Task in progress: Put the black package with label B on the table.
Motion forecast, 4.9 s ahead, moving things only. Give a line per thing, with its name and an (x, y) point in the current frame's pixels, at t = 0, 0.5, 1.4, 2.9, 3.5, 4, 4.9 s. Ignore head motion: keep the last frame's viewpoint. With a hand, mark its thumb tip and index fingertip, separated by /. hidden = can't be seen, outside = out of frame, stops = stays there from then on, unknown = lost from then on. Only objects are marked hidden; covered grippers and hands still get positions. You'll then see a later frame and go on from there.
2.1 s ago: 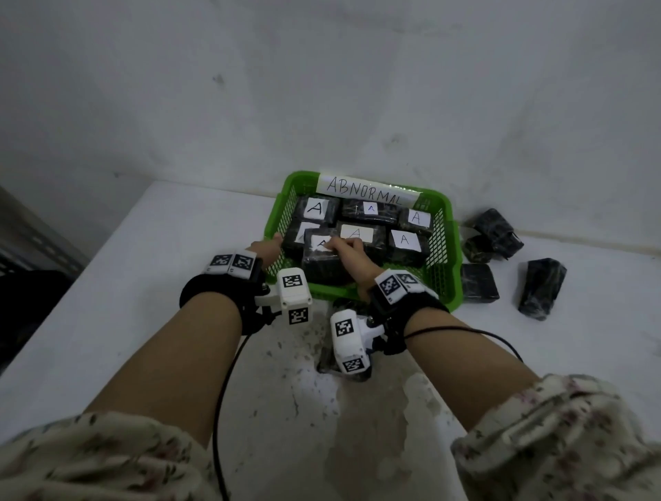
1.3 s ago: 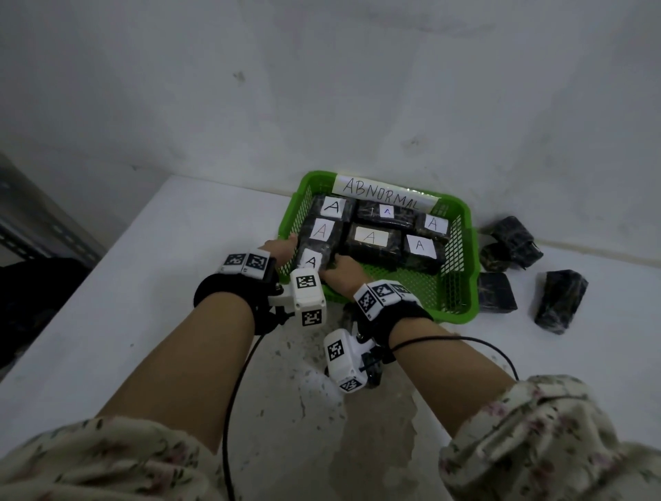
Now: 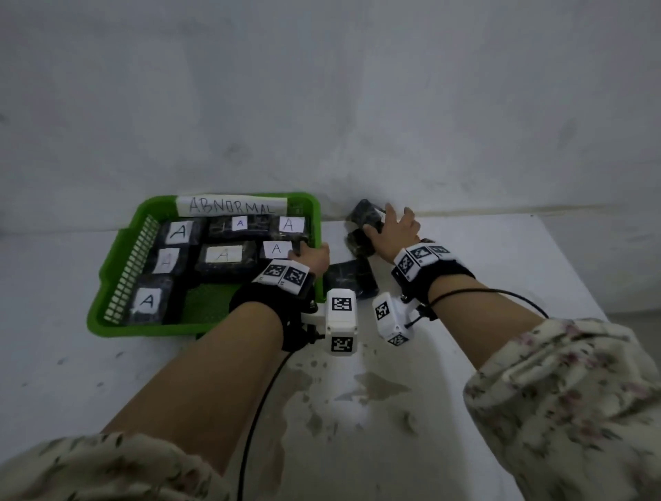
black package labelled B: (369, 216) (359, 216) (273, 287) (251, 290) (237, 286) (253, 294) (244, 281)
left hand: (325, 245)/(302, 246) (326, 237)/(314, 237) (252, 264)/(261, 253) (233, 286)/(237, 252) (215, 250)/(234, 262) (231, 285)/(233, 257) (229, 273)/(223, 240)
right hand: (367, 226)/(391, 205) (354, 229)/(373, 206) (285, 258)/(285, 253) (242, 305)/(254, 261) (246, 283)/(231, 282) (266, 259)/(265, 255) (246, 287)/(251, 248)

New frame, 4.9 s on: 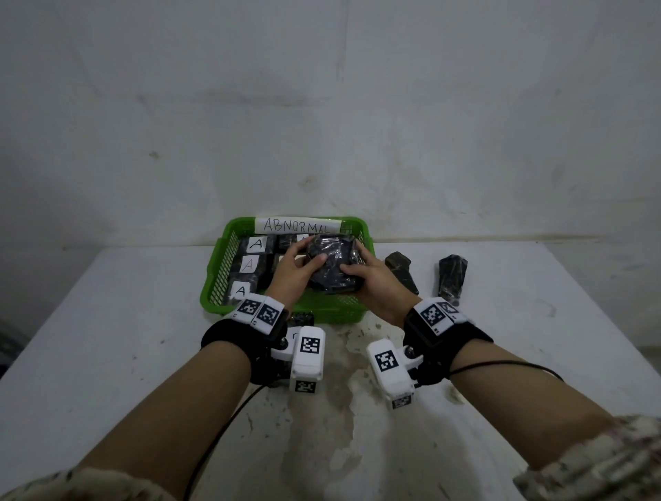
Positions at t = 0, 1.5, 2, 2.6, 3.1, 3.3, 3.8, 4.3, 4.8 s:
black package labelled B: (335, 263) (339, 267) (333, 269) (332, 262) (335, 259) (338, 259) (327, 269) (334, 279) (336, 269)
left hand: (326, 256)/(318, 236) (331, 247)/(334, 222) (329, 246)/(335, 236) (327, 254)/(325, 229) (333, 258)/(321, 228) (314, 261)/(317, 250) (323, 251)/(332, 256) (333, 252)/(341, 254) (330, 256)/(339, 258)
right hand: (338, 267)/(337, 242) (347, 236)/(335, 236) (335, 254)/(332, 243) (330, 267)/(332, 239) (324, 271)/(340, 233) (337, 252)/(345, 222) (347, 256)/(356, 225) (338, 252)/(333, 237) (334, 272)/(332, 235)

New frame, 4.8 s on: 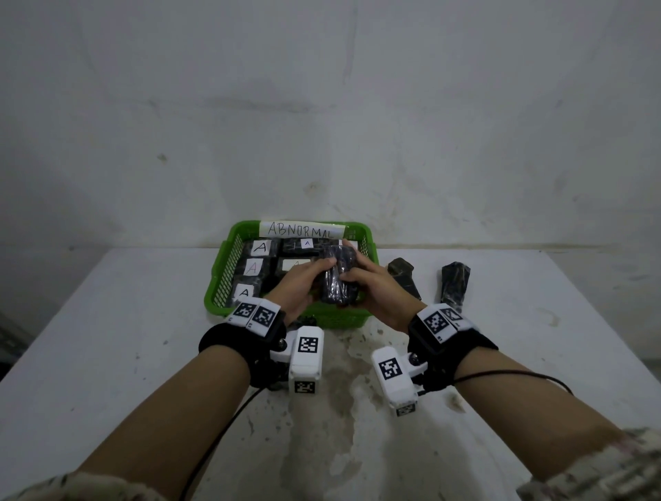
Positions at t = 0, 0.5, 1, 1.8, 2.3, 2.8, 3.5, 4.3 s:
black package labelled B: (339, 274) (339, 271) (337, 272) (341, 274) (341, 272) (357, 278) (340, 269) (338, 268)
left hand: (334, 260)/(343, 263) (335, 269)/(343, 270) (329, 252)/(331, 247) (339, 260)/(344, 267) (338, 257)/(346, 273) (332, 276)/(339, 263) (330, 255)/(334, 252) (327, 262)/(330, 255)
right hand: (337, 276)/(336, 240) (333, 281)/(331, 252) (346, 251)/(346, 240) (336, 273)/(341, 248) (329, 285)/(332, 261) (369, 263)/(351, 281) (351, 254)/(340, 256) (336, 264)/(333, 256)

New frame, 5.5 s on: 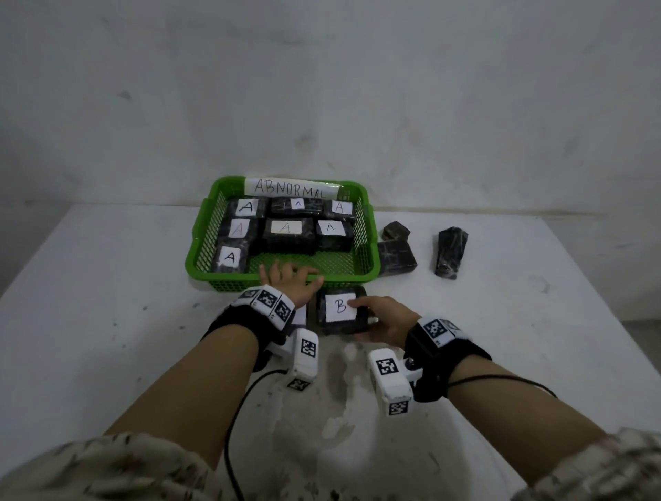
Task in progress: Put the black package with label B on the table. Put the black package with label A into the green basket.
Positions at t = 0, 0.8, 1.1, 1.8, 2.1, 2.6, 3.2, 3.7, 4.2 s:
flat black package labelled A: (396, 257) (396, 257) (404, 249) (438, 240) (413, 262) (365, 285) (367, 262) (375, 285) (367, 273)
left hand: (320, 278)/(312, 275) (321, 269)/(301, 266) (324, 280)/(312, 272) (331, 273)/(303, 272) (356, 238)/(351, 239) (342, 250)/(337, 237) (340, 238)/(332, 215) (353, 243)/(346, 227) (349, 246)/(335, 220)
right hand: (345, 305)/(346, 309) (394, 271)/(408, 265) (384, 272)/(378, 229) (414, 224)/(406, 231) (403, 241)/(377, 257) (368, 237)/(341, 247) (358, 244)/(346, 238) (361, 233)/(346, 235) (351, 260)/(346, 245)

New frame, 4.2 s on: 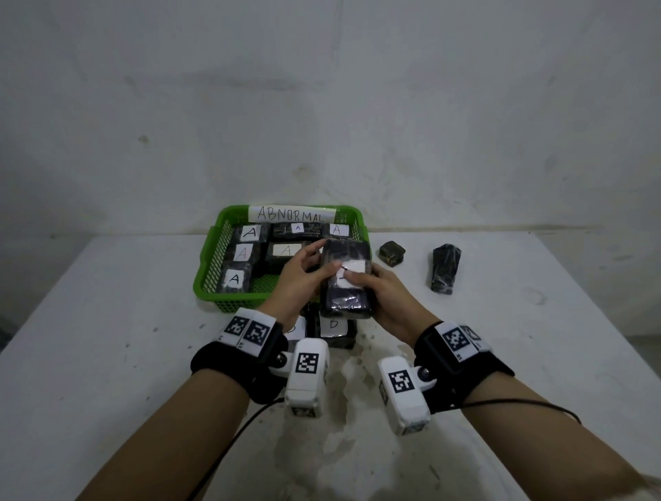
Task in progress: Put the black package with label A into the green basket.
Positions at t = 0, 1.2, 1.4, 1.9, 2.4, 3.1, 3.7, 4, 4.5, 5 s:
flat black package labelled A: (346, 278) (342, 261) (333, 270) (346, 285) (346, 279) (347, 265) (349, 258) (350, 257) (340, 274) (342, 274)
left hand: (340, 262)/(328, 240) (333, 278)/(320, 243) (323, 241)/(343, 246) (338, 252)/(340, 253) (335, 248)/(341, 245) (336, 256)/(340, 244) (339, 262)/(331, 236) (342, 272)/(328, 234) (339, 245)/(341, 242) (344, 236)/(336, 240)
right hand: (343, 275)/(339, 262) (340, 277)/(358, 237) (351, 261)/(338, 257) (352, 250)/(339, 255) (349, 249)/(341, 251) (356, 263)/(346, 244) (353, 274)/(345, 237) (339, 289)/(349, 232) (355, 242)/(361, 253) (346, 247)/(351, 226)

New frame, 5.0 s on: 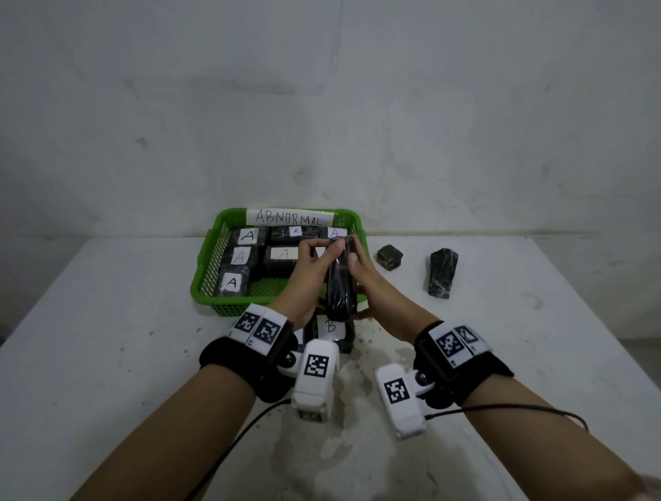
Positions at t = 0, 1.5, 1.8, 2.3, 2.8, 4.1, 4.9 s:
flat black package labelled A: (341, 279) (325, 279) (340, 291) (342, 286) (339, 285) (332, 286) (330, 283)
left hand: (343, 241)/(335, 244) (324, 250)/(346, 268) (345, 265)/(353, 266) (341, 261)/(353, 266) (335, 267)/(349, 270) (317, 254)/(331, 270) (318, 252)/(322, 265)
right hand: (345, 252)/(350, 231) (349, 270)/(366, 234) (349, 250)/(341, 246) (343, 258)/(342, 252) (336, 280)/(340, 253) (333, 288)/(326, 254) (335, 316)/(327, 259)

